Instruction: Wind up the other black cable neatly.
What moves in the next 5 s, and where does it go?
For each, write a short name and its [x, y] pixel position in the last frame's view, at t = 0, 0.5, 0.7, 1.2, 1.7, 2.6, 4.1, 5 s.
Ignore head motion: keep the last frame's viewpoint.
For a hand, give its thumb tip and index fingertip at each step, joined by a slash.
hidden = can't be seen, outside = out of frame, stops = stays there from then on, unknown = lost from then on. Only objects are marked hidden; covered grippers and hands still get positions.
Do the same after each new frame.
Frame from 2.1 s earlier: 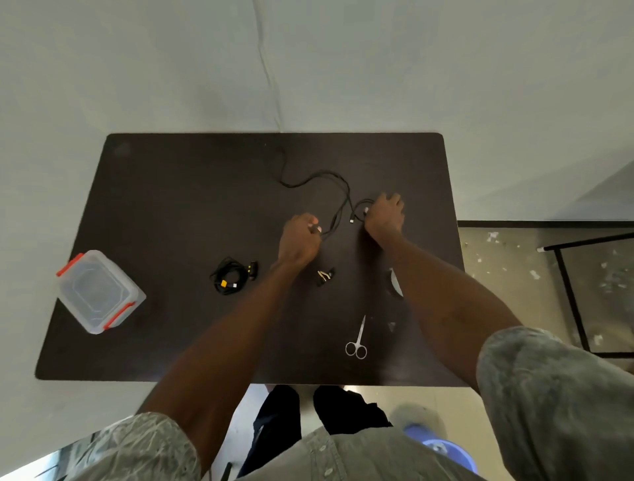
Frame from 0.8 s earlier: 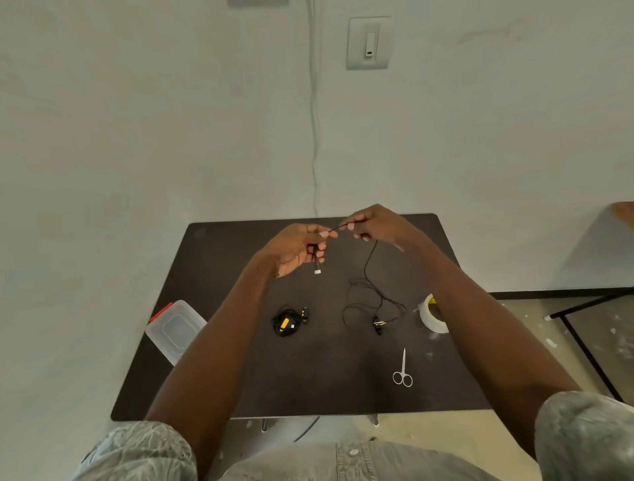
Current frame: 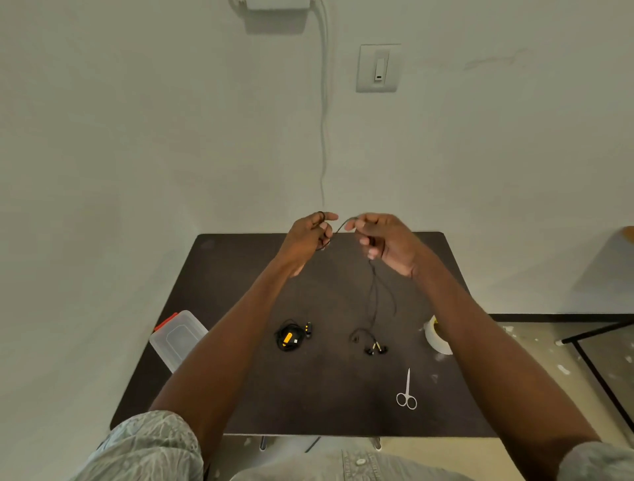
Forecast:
black earphone cable with gold earbuds: [369, 273] [364, 257] [359, 250] [336, 275] [347, 252] [328, 244] [303, 229] [308, 219]
left hand: [322, 226]/[336, 222] [318, 246]/[334, 227] [323, 236]/[343, 245] [274, 194]/[273, 181] [317, 220]/[329, 237] [285, 229]/[289, 212] [298, 208]/[306, 200] [308, 199]/[318, 193]
right hand: [355, 225]/[346, 233] [350, 211]/[337, 216] [353, 200]/[347, 206] [324, 269]/[328, 281] [342, 206]/[331, 206] [327, 225]/[322, 235] [318, 257]/[315, 275] [327, 253]/[321, 262]

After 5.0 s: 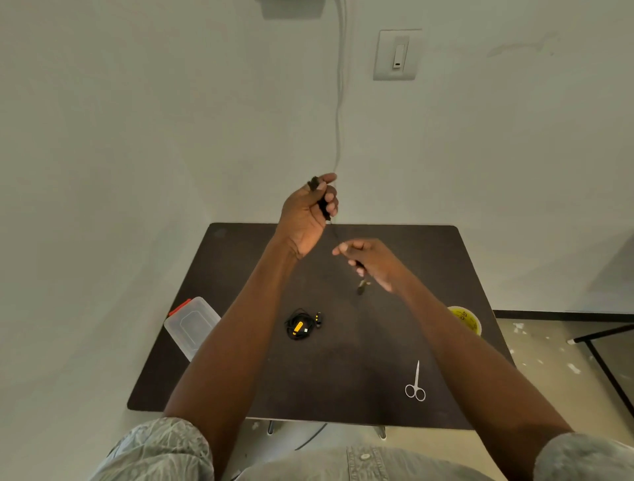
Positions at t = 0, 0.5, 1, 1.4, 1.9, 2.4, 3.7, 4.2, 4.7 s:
black earphone cable with gold earbuds: [324, 210] [336, 253] [340, 262] [340, 258] [341, 257] [349, 289] [352, 291] [365, 294] [356, 301]
left hand: [325, 190]/[336, 183] [346, 230]/[355, 258] [342, 247]/[334, 259] [353, 232]/[343, 256] [354, 248]/[346, 271] [354, 276]/[346, 286] [353, 277]/[351, 279] [356, 280]/[356, 283] [350, 289]/[350, 290]
right hand: [343, 245]/[336, 254] [358, 234]/[353, 239] [339, 256]/[333, 259] [346, 249]/[347, 261] [354, 266]/[350, 279] [355, 281]/[364, 292] [357, 287]/[354, 285] [378, 292]/[362, 283] [379, 305]/[370, 302]

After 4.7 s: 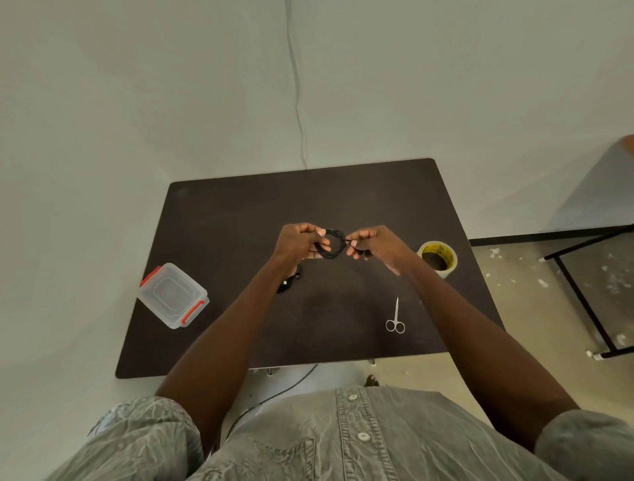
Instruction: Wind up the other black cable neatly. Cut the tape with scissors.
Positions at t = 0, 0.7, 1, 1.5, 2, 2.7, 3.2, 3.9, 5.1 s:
black earphone cable with gold earbuds: [332, 244] [363, 258] [365, 253] [364, 254] [382, 260] stops
left hand: [324, 232]/[324, 234] [351, 264]/[351, 268] [351, 259]/[349, 267] [350, 259]/[346, 267] [340, 268]/[341, 274] [375, 263]/[377, 264] [380, 257]/[381, 264] [405, 238]/[405, 253] [385, 252]/[389, 251]
right hand: [355, 245]/[346, 244] [371, 261]/[373, 267] [374, 256]/[375, 256] [377, 255]/[376, 256] [398, 262]/[394, 261] [452, 244]/[456, 244] [445, 255]/[467, 255] [443, 256]/[448, 248] [457, 259]/[464, 251]

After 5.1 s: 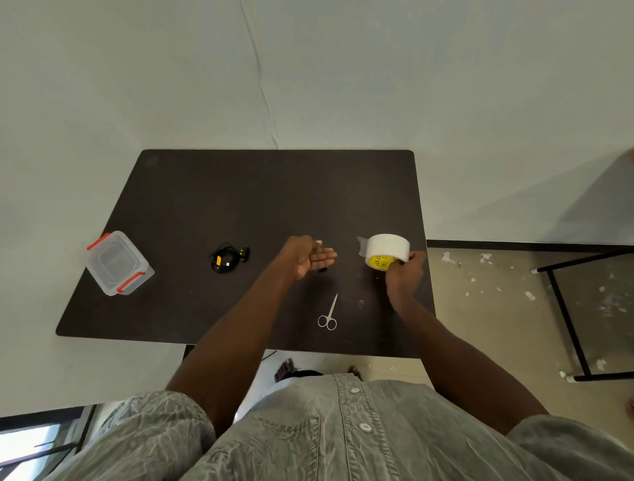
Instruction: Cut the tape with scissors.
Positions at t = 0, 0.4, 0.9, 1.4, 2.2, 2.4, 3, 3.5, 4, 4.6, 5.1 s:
black earphone cable with gold earbuds: [321, 269] [321, 269] [321, 269] [321, 269] [321, 269] [321, 269] [321, 269] [321, 269] [303, 254] [299, 242] [303, 236]
clear tape roll with yellow core: [387, 252] [376, 246] [373, 247] [373, 244] [368, 245] [370, 244] [364, 248] [366, 254] [358, 254] [356, 251] [344, 254]
left hand: [319, 248]/[324, 247] [335, 254]/[334, 250] [347, 245]/[346, 250] [346, 245]/[348, 250] [346, 251]/[345, 249] [342, 250]/[345, 248] [327, 251]/[330, 251] [290, 254]/[293, 254] [305, 255]/[300, 249] [299, 242]/[301, 240] [307, 228]/[312, 225]
right hand: [396, 265]/[406, 257] [386, 256]/[396, 248] [383, 256]/[393, 246] [383, 253]/[393, 244] [377, 250]/[388, 241] [374, 250]/[388, 241] [378, 251]/[382, 242] [381, 253]/[382, 253] [374, 249]/[372, 259] [373, 248]/[369, 260] [359, 260]/[348, 270]

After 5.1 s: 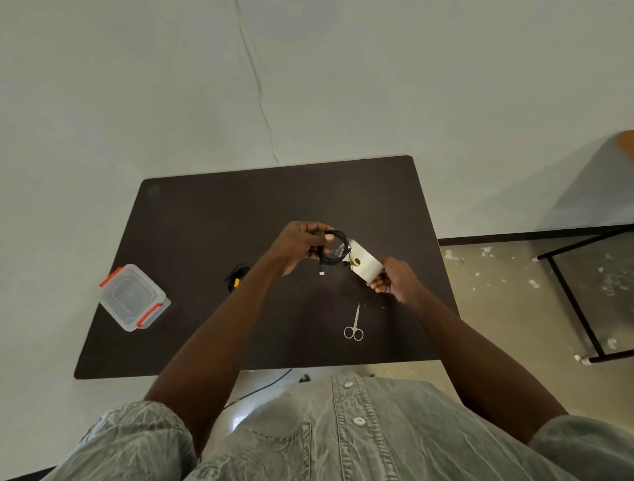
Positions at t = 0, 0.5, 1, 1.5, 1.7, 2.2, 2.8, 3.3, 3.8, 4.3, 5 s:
black earphone cable with gold earbuds: [334, 248] [330, 258] [330, 253] [307, 259] [318, 281] [324, 291] stops
clear tape roll with yellow core: [364, 262] [364, 261] [364, 255] [371, 253] [372, 258] [372, 264] [362, 259] [365, 258] [372, 258] [375, 262] [377, 267]
left hand: [331, 240]/[335, 236] [332, 248]/[338, 243] [333, 244]/[338, 240] [301, 257]/[303, 252] [312, 277]/[312, 272] [315, 269]/[305, 268] [339, 261]/[338, 266] [338, 263]/[339, 266] [343, 262]/[344, 261] [347, 268]/[348, 265] [349, 274]/[349, 270]
right hand: [380, 266]/[369, 277] [377, 256]/[372, 274] [375, 246]/[371, 265] [385, 248]/[385, 260] [386, 264]/[385, 265] [382, 274]/[385, 262] [375, 265]/[382, 251] [377, 264]/[384, 249] [385, 263]/[391, 248] [388, 268]/[392, 252] [353, 313]/[367, 317]

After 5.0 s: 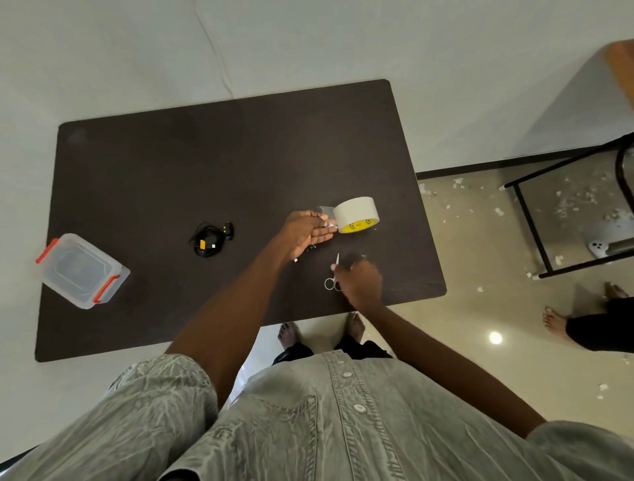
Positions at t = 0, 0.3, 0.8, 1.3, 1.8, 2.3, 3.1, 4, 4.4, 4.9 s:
small silver scissors: [335, 276] [335, 270] [350, 273] [341, 266] [326, 260] [335, 256] [333, 242] [333, 239] stops
right hand: [334, 264]/[347, 267] [329, 281]/[343, 265] [344, 287]/[357, 276] [346, 271]/[343, 273] [334, 271]/[322, 262] [329, 267]/[329, 264] [327, 250]/[323, 256] [330, 247]/[321, 252] stops

